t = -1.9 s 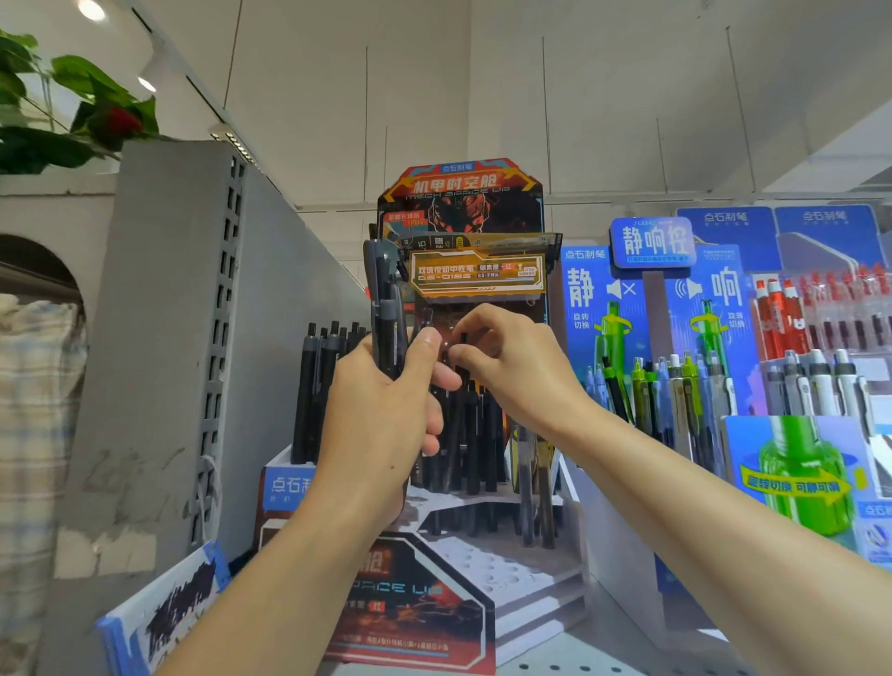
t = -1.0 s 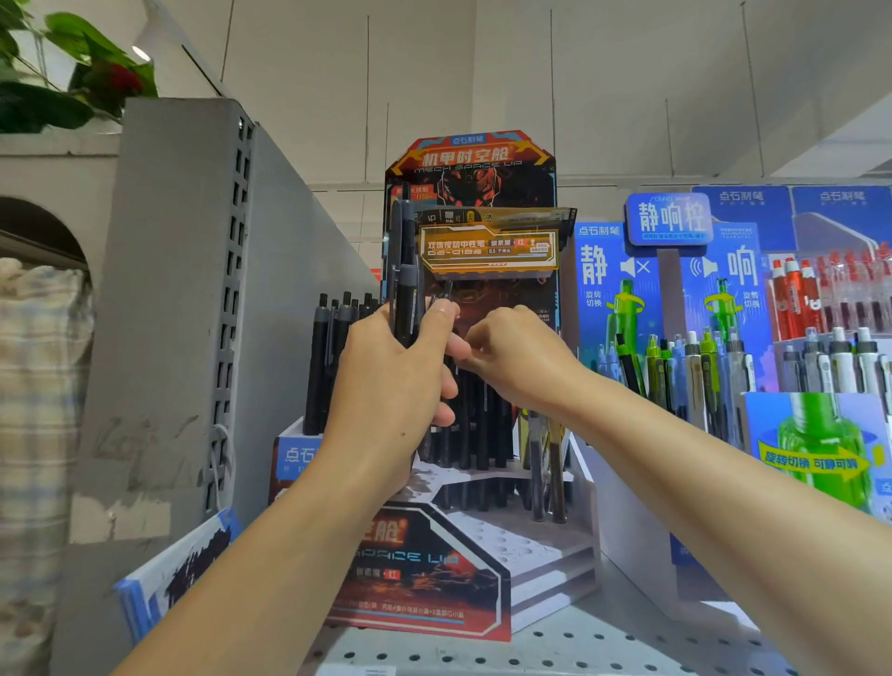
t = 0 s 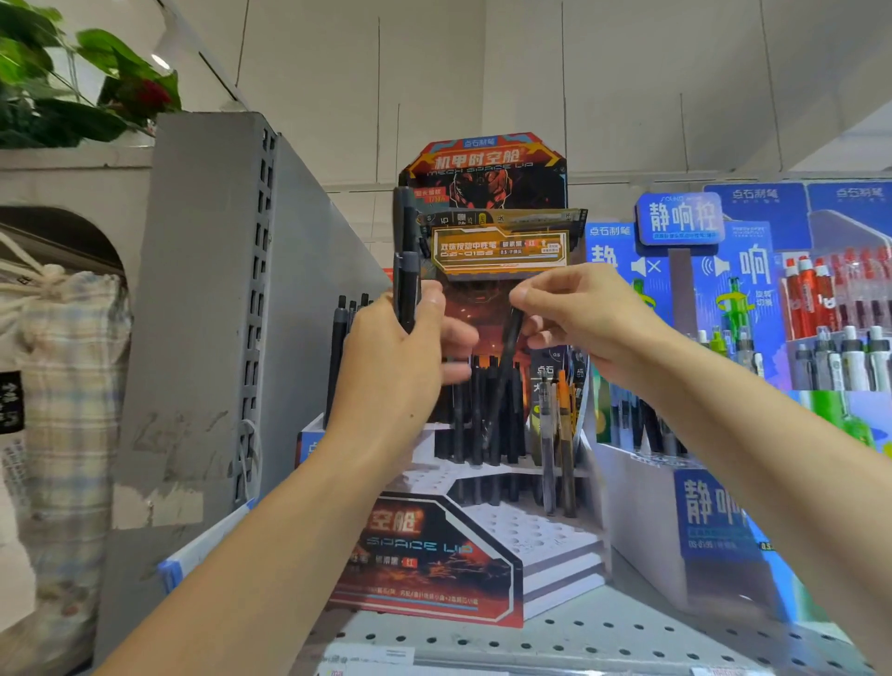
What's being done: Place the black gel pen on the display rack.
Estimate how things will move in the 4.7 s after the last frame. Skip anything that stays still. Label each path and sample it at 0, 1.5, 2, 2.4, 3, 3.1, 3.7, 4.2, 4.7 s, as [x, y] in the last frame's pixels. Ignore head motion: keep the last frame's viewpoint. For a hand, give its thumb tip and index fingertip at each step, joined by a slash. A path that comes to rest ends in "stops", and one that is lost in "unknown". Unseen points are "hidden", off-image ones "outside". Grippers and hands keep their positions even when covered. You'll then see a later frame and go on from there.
bunch of black gel pens: [406, 286] [427, 299] [416, 294] [404, 296] [409, 295] [407, 298] [409, 310] [402, 302] [377, 262]
black gel pen: hidden [464, 306] [468, 382] [460, 387] [460, 402] [459, 405] hidden hidden hidden
black gel pen: hidden hidden hidden hidden hidden hidden [448, 291] [454, 339] [440, 393]
left hand: [434, 278]/[460, 304] [451, 307]/[471, 316] [446, 292]/[470, 302] [430, 272]/[449, 294] [430, 287]/[459, 325] [426, 298]/[445, 307] [433, 308]/[457, 311] [417, 282]/[439, 305] [377, 261]/[408, 301]
right hand: [509, 297]/[507, 305] [476, 261]/[453, 279] [467, 306]/[452, 304] [448, 314]/[436, 308] [443, 346]/[433, 346] [445, 348]/[438, 347] [467, 255]/[449, 267] [470, 271]/[477, 264] [426, 327]/[434, 308]

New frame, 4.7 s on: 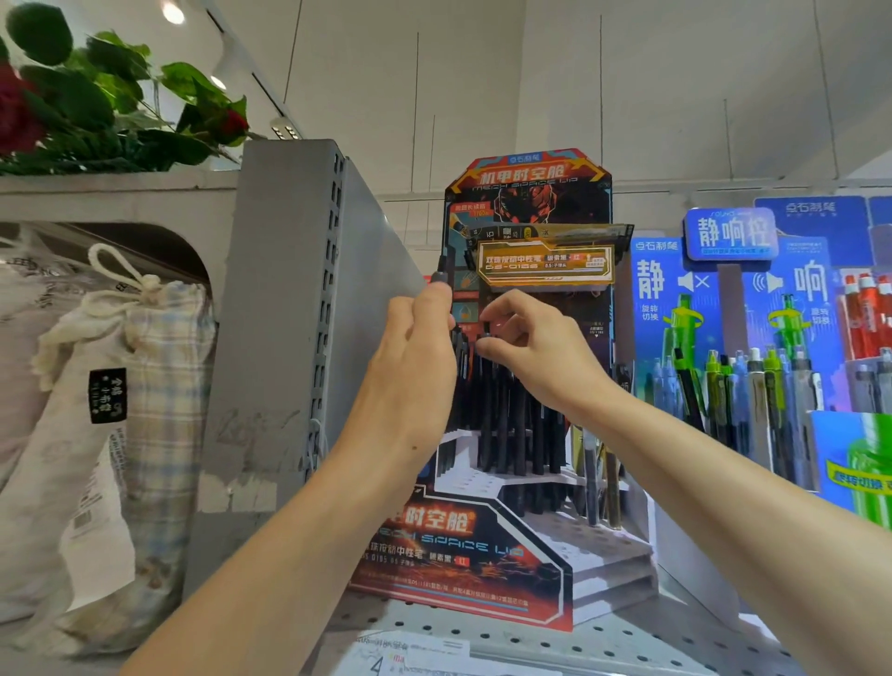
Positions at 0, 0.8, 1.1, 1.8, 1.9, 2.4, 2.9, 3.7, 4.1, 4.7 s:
bunch of black gel pens: [442, 279] [479, 304] hidden hidden hidden hidden hidden hidden hidden hidden
black gel pen: hidden hidden [486, 319] [480, 399] [479, 400] [482, 396] [476, 407] [474, 420] [474, 414] hidden
left hand: [445, 278]/[466, 314] [465, 316]/[507, 321] [478, 333]/[501, 341] [504, 495]/[501, 537] [524, 528]/[511, 565] [588, 659]/[590, 627] [583, 657]/[593, 629] [578, 661]/[581, 634] [587, 626]/[590, 617] outside
right hand: [474, 338]/[482, 319] [500, 300]/[487, 306] [497, 285]/[487, 286] [474, 336]/[476, 323] [473, 335]/[476, 324] [476, 336]/[481, 328] [470, 357]/[471, 353] [464, 367]/[465, 360] [520, 387]/[516, 353] outside

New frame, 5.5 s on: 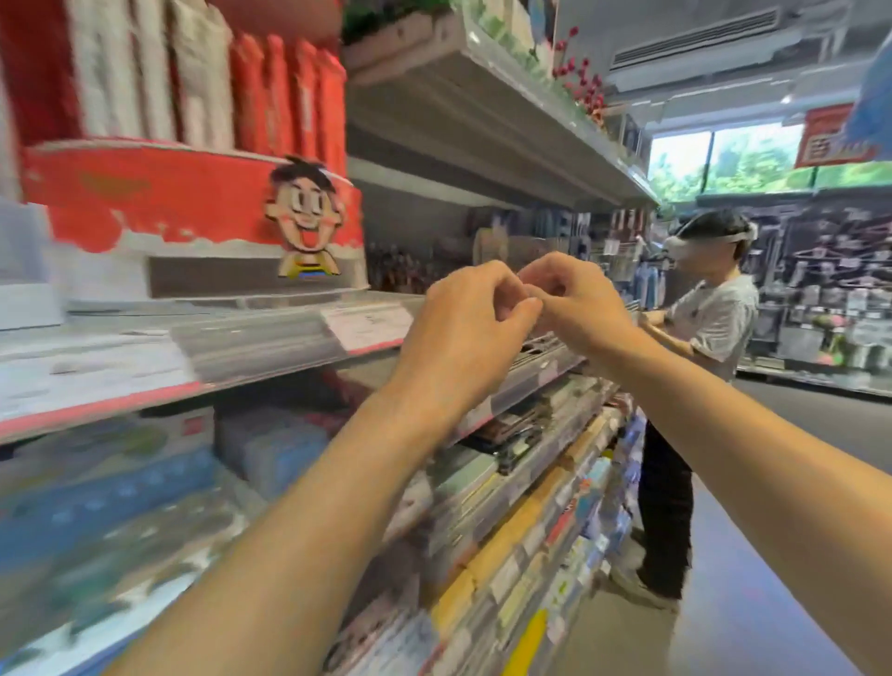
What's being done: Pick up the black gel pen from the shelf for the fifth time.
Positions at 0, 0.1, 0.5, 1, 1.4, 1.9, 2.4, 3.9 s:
bunch of black gel pens: hidden hidden [510, 324] [510, 324] [510, 324] [478, 328] [486, 318] [503, 297]
left hand: [541, 297]/[535, 303] [556, 299]/[547, 304] [505, 318]/[489, 318] [443, 339]/[429, 351] [414, 351]/[418, 355] [410, 334]/[418, 343] [408, 328]/[418, 332] [471, 293]/[466, 298]
right hand: [517, 290]/[515, 285] [523, 294]/[521, 289] [495, 321]/[494, 318] [477, 333]/[495, 330] [464, 342]/[477, 336] [452, 347]/[446, 342] [450, 335]/[451, 340] [452, 257]/[447, 256]

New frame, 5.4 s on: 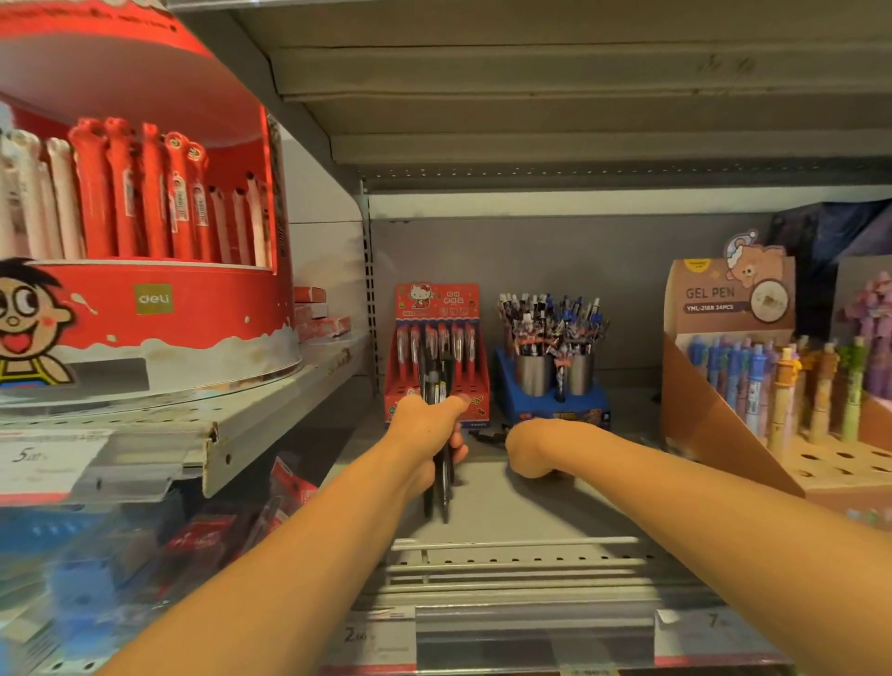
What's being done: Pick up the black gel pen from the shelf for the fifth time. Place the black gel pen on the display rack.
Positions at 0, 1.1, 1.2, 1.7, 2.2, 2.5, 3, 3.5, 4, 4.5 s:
bunch of black gel pens: [439, 432] [464, 412] [467, 413] [492, 362] [163, 278] outside hidden outside outside outside
black gel pen: hidden [639, 485] [639, 487] [611, 434] [268, 244] outside outside outside outside outside
left hand: [469, 400]/[459, 410] [500, 390]/[496, 400] [503, 386]/[495, 398] [527, 330]/[530, 354] [161, 204]/[216, 251] outside outside outside outside outside
right hand: [521, 451]/[524, 463] [618, 483]/[645, 466] [614, 483]/[639, 465] [593, 393]/[609, 415] [222, 203]/[243, 204] outside outside outside outside outside

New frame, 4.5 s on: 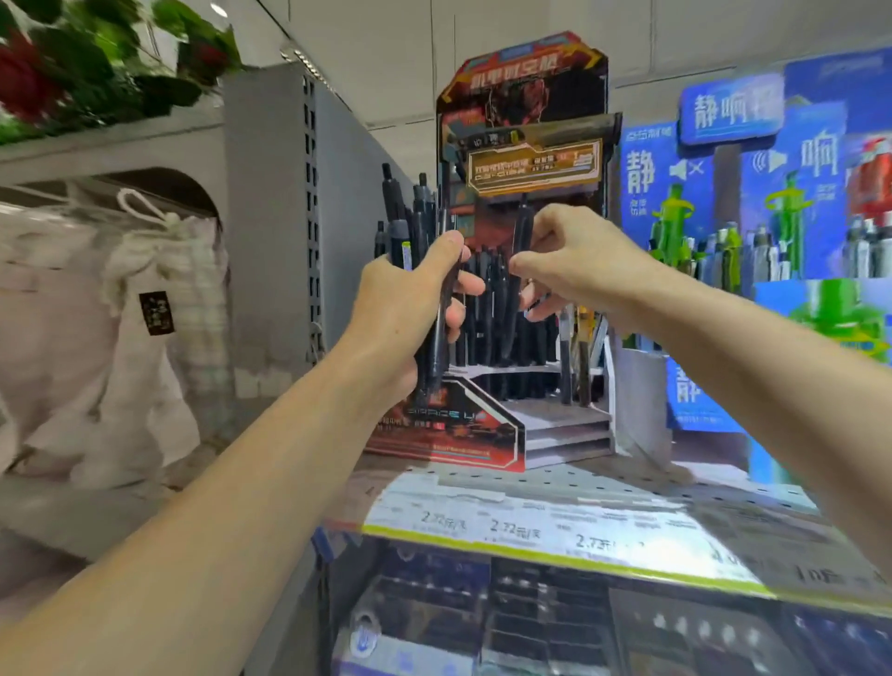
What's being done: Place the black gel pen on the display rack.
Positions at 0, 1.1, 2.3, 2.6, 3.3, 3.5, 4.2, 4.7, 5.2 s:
bunch of black gel pens: [422, 286] [415, 275] [421, 247] [417, 250] [424, 247] [421, 239] [411, 246] [423, 247] [369, 266]
black gel pen: [517, 272] [476, 296] hidden hidden hidden hidden hidden hidden hidden
black gel pen: hidden hidden [520, 233] [502, 303] [508, 302] [493, 297] [473, 323] hidden hidden
left hand: [455, 238]/[468, 264] [448, 225]/[458, 252] [439, 211]/[450, 228] [441, 208]/[454, 228] [461, 195]/[460, 225] [457, 191]/[457, 217] [453, 202]/[450, 226] [467, 228]/[454, 226] [392, 226]/[404, 248]
right hand: [515, 261]/[526, 251] [476, 276]/[487, 275] [537, 185]/[541, 202] [502, 253]/[527, 248] [504, 248]/[526, 249] [495, 237]/[517, 238] [458, 296]/[481, 310] [451, 218]/[451, 242] [446, 245]/[452, 246]

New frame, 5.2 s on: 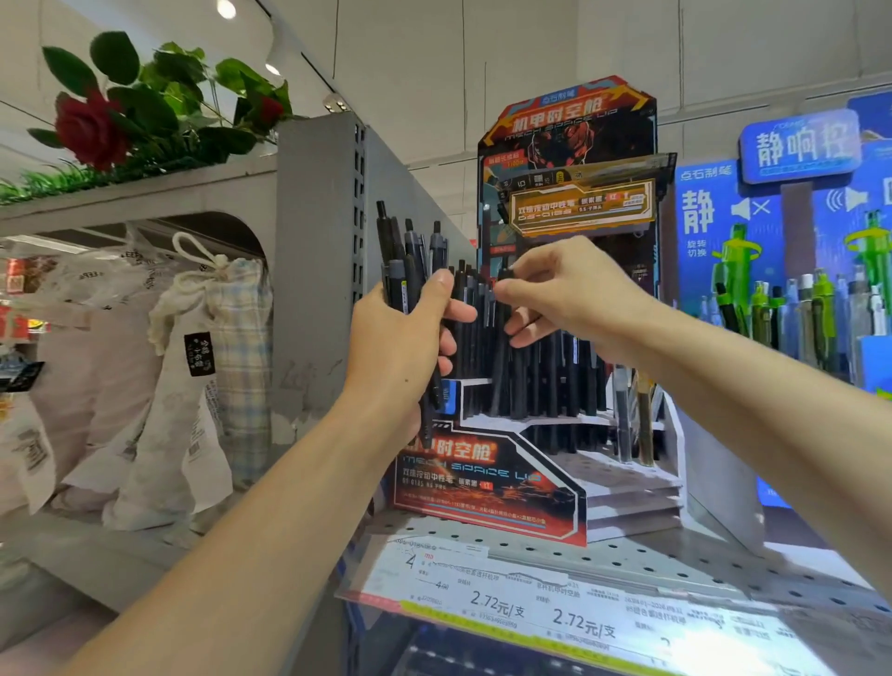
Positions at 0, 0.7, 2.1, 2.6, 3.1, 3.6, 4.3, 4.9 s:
bunch of black gel pens: [414, 309] [422, 311] [432, 323] [431, 318] [435, 319] [418, 334] [433, 341] [431, 341]
black gel pen: hidden hidden [516, 297] [510, 339] [517, 344] [501, 340] [501, 363] [502, 361]
left hand: [440, 270]/[451, 291] [452, 271]/[454, 283] [463, 283]/[469, 305] [471, 276]/[475, 316] [467, 264]/[495, 286] [449, 296]/[454, 308] [464, 294]/[462, 300] [464, 295]/[472, 309]
right hand: [494, 288]/[498, 288] [478, 304]/[486, 292] [538, 241]/[523, 254] [520, 280]/[510, 286] [528, 285]/[519, 281] [508, 285]/[504, 267] [499, 313]/[490, 293] [506, 272]/[494, 273]

